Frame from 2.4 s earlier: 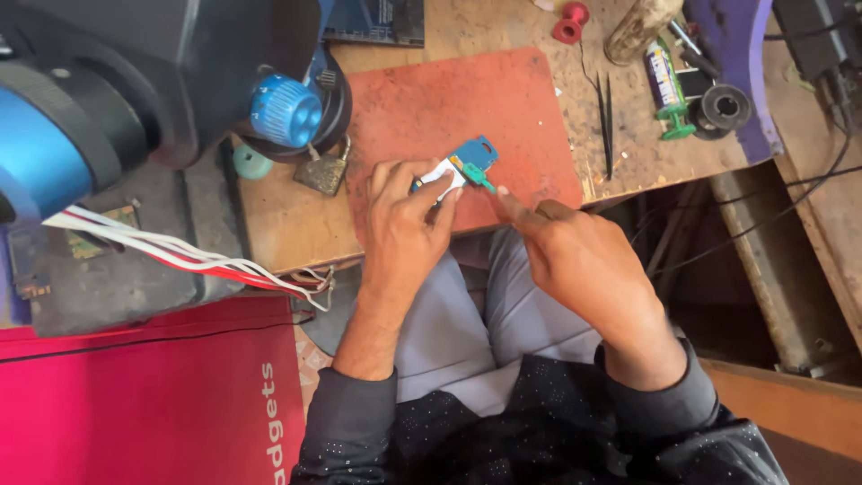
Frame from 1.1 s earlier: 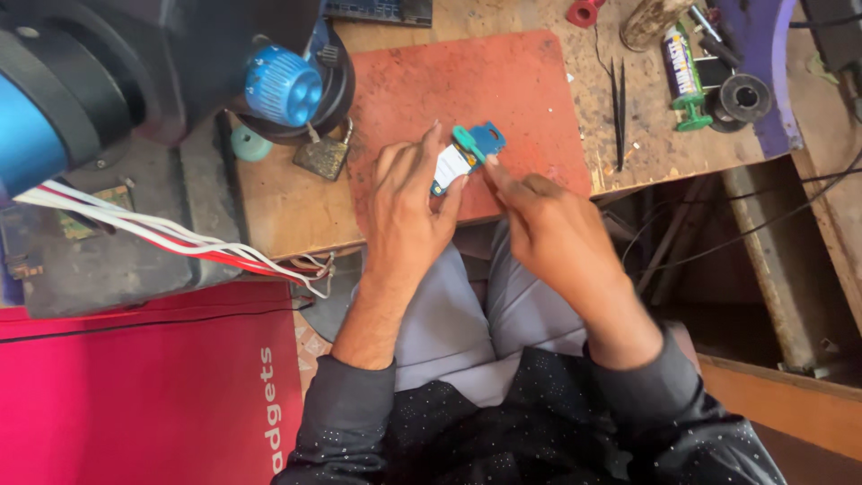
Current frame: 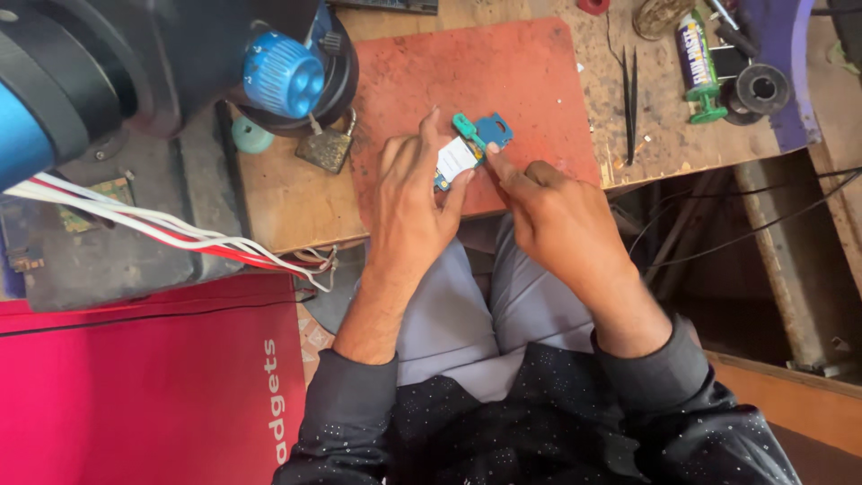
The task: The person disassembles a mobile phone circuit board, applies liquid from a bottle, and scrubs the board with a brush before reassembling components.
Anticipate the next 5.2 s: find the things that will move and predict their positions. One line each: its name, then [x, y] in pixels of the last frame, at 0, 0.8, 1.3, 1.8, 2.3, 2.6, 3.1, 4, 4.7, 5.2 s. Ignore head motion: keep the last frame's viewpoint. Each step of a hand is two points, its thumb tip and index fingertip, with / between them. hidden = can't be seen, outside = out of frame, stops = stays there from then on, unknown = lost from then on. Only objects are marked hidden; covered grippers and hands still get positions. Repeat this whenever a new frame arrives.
blue phone circuit board: [471, 148] [471, 148] [471, 145] [472, 146] [472, 144] [471, 143] [472, 149] [467, 144] [452, 137] [460, 148]
green toothbrush: [485, 147] [500, 156] [510, 164] [510, 175] [504, 166] [512, 177] [505, 181] [531, 169] [618, 107] [606, 131]
left hand: [468, 172]/[434, 105] [469, 172]/[434, 106] [468, 171]/[435, 106] [467, 172]/[439, 109] [466, 170]/[437, 104] [467, 171]/[439, 107] [468, 172]/[438, 109] [464, 172]/[444, 121] [463, 163]/[432, 124] [447, 172]/[453, 136]
right hand: [524, 203]/[496, 158] [527, 203]/[508, 156] [538, 217]/[519, 166] [538, 216]/[508, 163] [530, 208]/[503, 161] [533, 213]/[507, 168] [532, 220]/[510, 177] [550, 209]/[535, 164] [614, 168]/[621, 110] [592, 178]/[611, 136]

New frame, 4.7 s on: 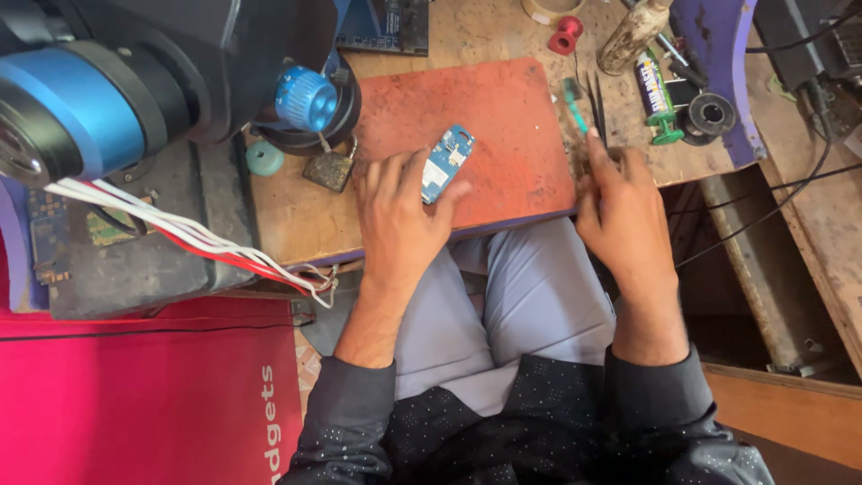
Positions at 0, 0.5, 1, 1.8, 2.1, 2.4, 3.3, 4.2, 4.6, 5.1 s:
green toothbrush: [585, 131] [576, 151] [580, 153] [575, 146] stops
dirty plastic squeeze bottle: [634, 36] [634, 36] [634, 36] [614, 103] [557, 185] [544, 193] [537, 198] [552, 211] [548, 206] [531, 200]
left hand: [455, 185]/[426, 153] [441, 194]/[445, 162] [440, 192]/[435, 157] [435, 202]/[435, 156] [432, 199]/[430, 153] [433, 201]/[431, 154] [433, 201]/[432, 156] [433, 199]/[431, 153] [435, 200]/[434, 154] [434, 199]/[427, 152]
right hand: [590, 185]/[591, 134] [570, 194]/[584, 157] [572, 198]/[586, 165] [612, 116]/[639, 76] [540, 194]/[565, 158] [527, 200]/[552, 167] [520, 207]/[542, 173] [537, 216]/[559, 185] [531, 212]/[556, 183] [514, 208]/[539, 176]

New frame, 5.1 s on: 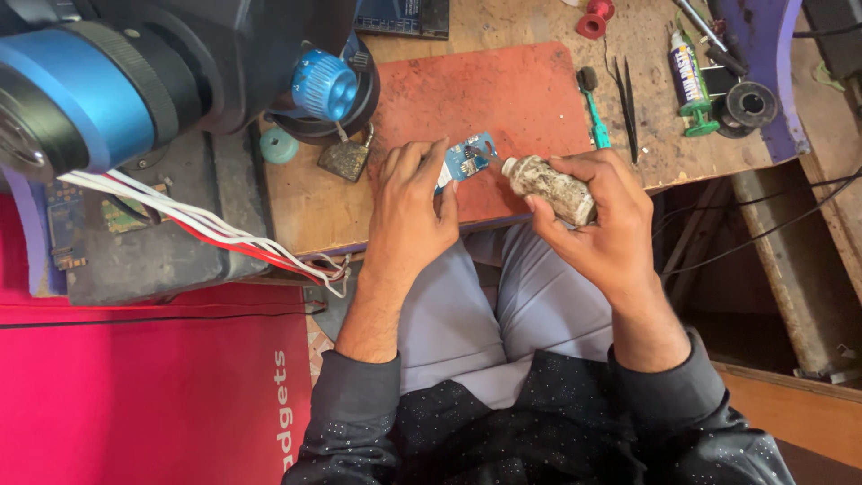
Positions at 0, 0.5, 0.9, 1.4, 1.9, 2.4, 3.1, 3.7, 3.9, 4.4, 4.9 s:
green toothbrush: [601, 132] [601, 132] [601, 132] [601, 132] [601, 132] [601, 132] [601, 132] [606, 137] [613, 136] [497, 183] [501, 189]
dirty plastic squeeze bottle: [552, 189] [556, 197] [556, 198] [557, 193] [560, 207] [670, 105] [659, 32] stops
right hand: [534, 197]/[561, 164] [537, 203]/[564, 170] [536, 203]/[562, 171] [538, 200]/[567, 168] [542, 216]/[569, 183] [655, 123]/[709, 106] [589, 183]/[619, 161] [606, 167]/[623, 158] [612, 170]/[627, 145] [531, 243]/[511, 190] [527, 249]/[507, 193]

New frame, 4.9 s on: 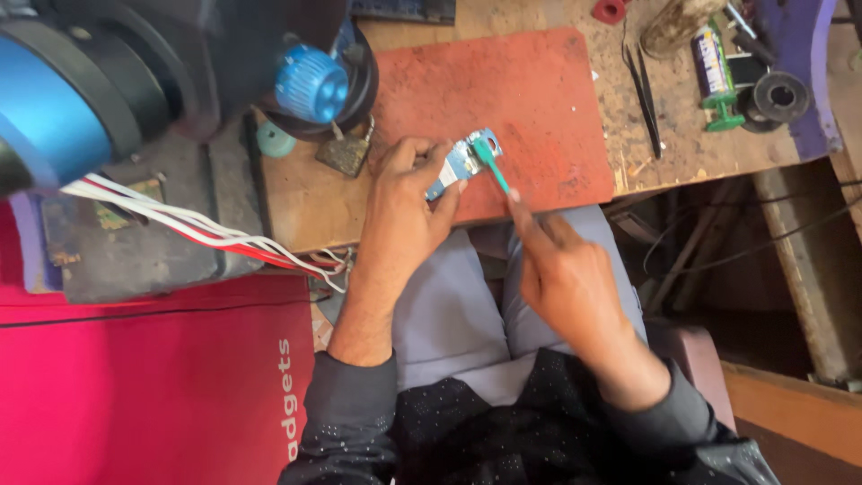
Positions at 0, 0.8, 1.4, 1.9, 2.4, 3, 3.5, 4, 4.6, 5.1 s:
blue phone circuit board: [459, 163] [458, 162] [443, 153] [442, 170] [452, 182] [553, 273] [535, 316] [610, 389] [623, 380] [624, 282]
green toothbrush: [505, 186] [501, 198] [594, 110] stops
green rubber band: hidden hidden hidden hidden hidden [621, 271] [699, 400] [627, 377] [659, 368] [664, 279]
left hand: [460, 186]/[450, 144] [456, 182]/[446, 141] [440, 164]/[425, 121] [434, 157]/[417, 146] [471, 162]/[471, 153] [605, 304]/[596, 263] [568, 333]/[559, 330] [580, 413]/[617, 339] [604, 385]/[617, 361] [561, 307]/[575, 261]
right hand: [530, 248]/[510, 191] [524, 252]/[515, 201] [760, 123]/[767, 121] [725, 20]/[722, 14] [725, 12]/outside [652, 276]/[640, 281] [725, 426]/[700, 431] [604, 407]/[613, 372] [627, 371]/[638, 368] [630, 287]/[640, 284]

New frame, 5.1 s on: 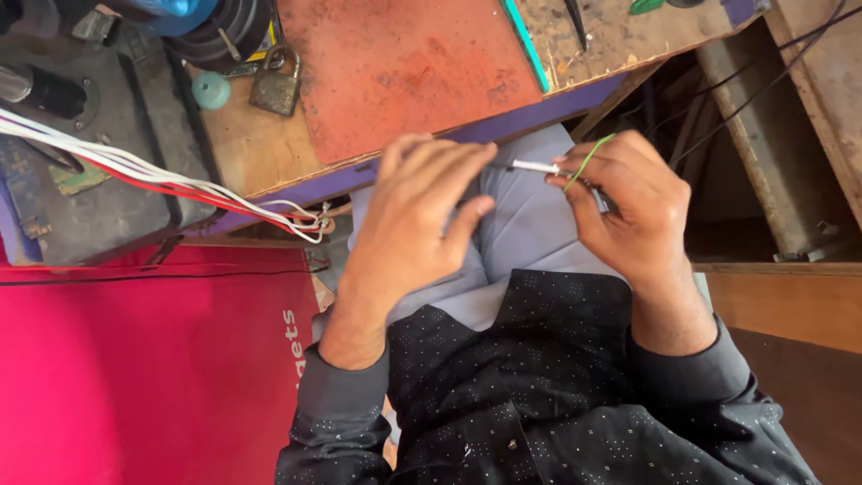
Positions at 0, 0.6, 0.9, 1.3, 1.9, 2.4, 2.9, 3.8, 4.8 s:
blue phone circuit board: [550, 170] [549, 226] [558, 223] [483, 188] [543, 233] [545, 238] [524, 207] [445, 56] [399, 61]
green rubber band: [587, 158] [572, 213] [535, 234] [612, 174] [619, 193] [538, 232] [530, 204] [448, 73] [392, 79]
left hand: [486, 203]/[487, 151] [517, 238]/[525, 221] [525, 238]/[544, 219] [485, 192]/[511, 191] [535, 233]/[548, 229] [518, 253]/[526, 253] [515, 220]/[522, 220] [438, 68]/[427, 66] [409, 92]/[387, 62]
right hand: [559, 175]/[563, 166] [543, 246]/[551, 214] [551, 237]/[578, 227] [704, 191]/[708, 162] [576, 214]/[601, 133] [545, 262]/[546, 231] [554, 197]/[554, 176] [440, 119]/[453, 84] [417, 322]/[394, 281]

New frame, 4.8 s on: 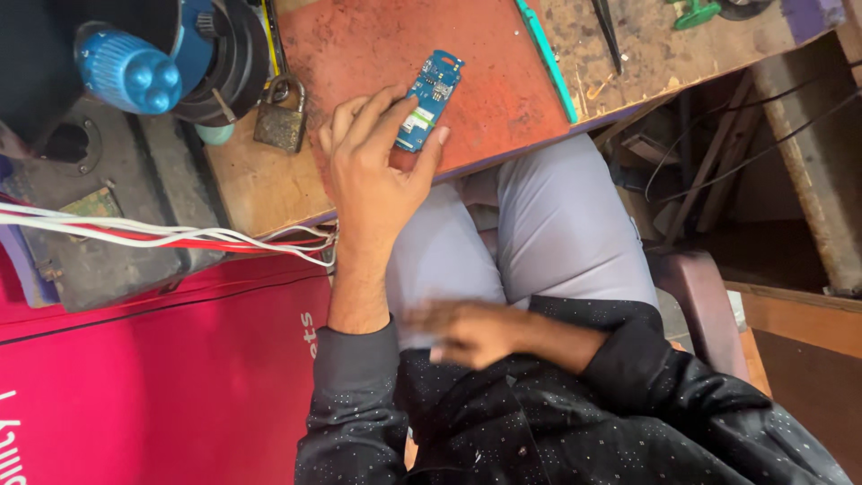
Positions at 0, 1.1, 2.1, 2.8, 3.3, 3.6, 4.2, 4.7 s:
green toothbrush: [548, 54] [559, 6] [481, 110] [493, 134] [481, 137] [478, 148] [476, 118] [472, 113]
left hand: [438, 133]/[414, 102] [445, 130]/[414, 80] [452, 127]/[433, 92] [454, 129]/[428, 93] [438, 137]/[431, 89] [439, 137]/[428, 89] [445, 132]/[440, 98] [440, 125]/[440, 95]
right hand: [440, 351]/[416, 308] [560, 38]/[566, 11] [514, 190]/[498, 118] [529, 197]/[502, 124] [514, 200]/[493, 128] [512, 204]/[488, 132] [510, 184]/[475, 115] [511, 178]/[475, 109]

